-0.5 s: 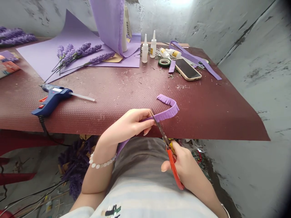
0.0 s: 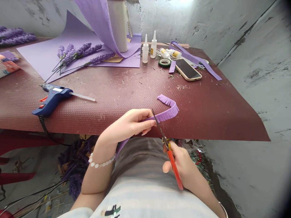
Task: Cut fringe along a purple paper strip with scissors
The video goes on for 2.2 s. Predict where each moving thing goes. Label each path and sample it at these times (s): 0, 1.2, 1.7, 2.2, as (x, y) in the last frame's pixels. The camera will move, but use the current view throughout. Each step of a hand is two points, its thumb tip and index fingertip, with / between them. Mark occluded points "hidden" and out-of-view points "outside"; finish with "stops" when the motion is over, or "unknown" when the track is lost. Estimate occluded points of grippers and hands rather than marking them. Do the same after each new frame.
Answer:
left hand: (158, 123)/(150, 129) (158, 121)/(150, 128) (160, 115)/(151, 126) (159, 112)/(151, 124)
right hand: (163, 162)/(168, 156) (160, 155)/(168, 155) (164, 153)/(167, 161) unknown

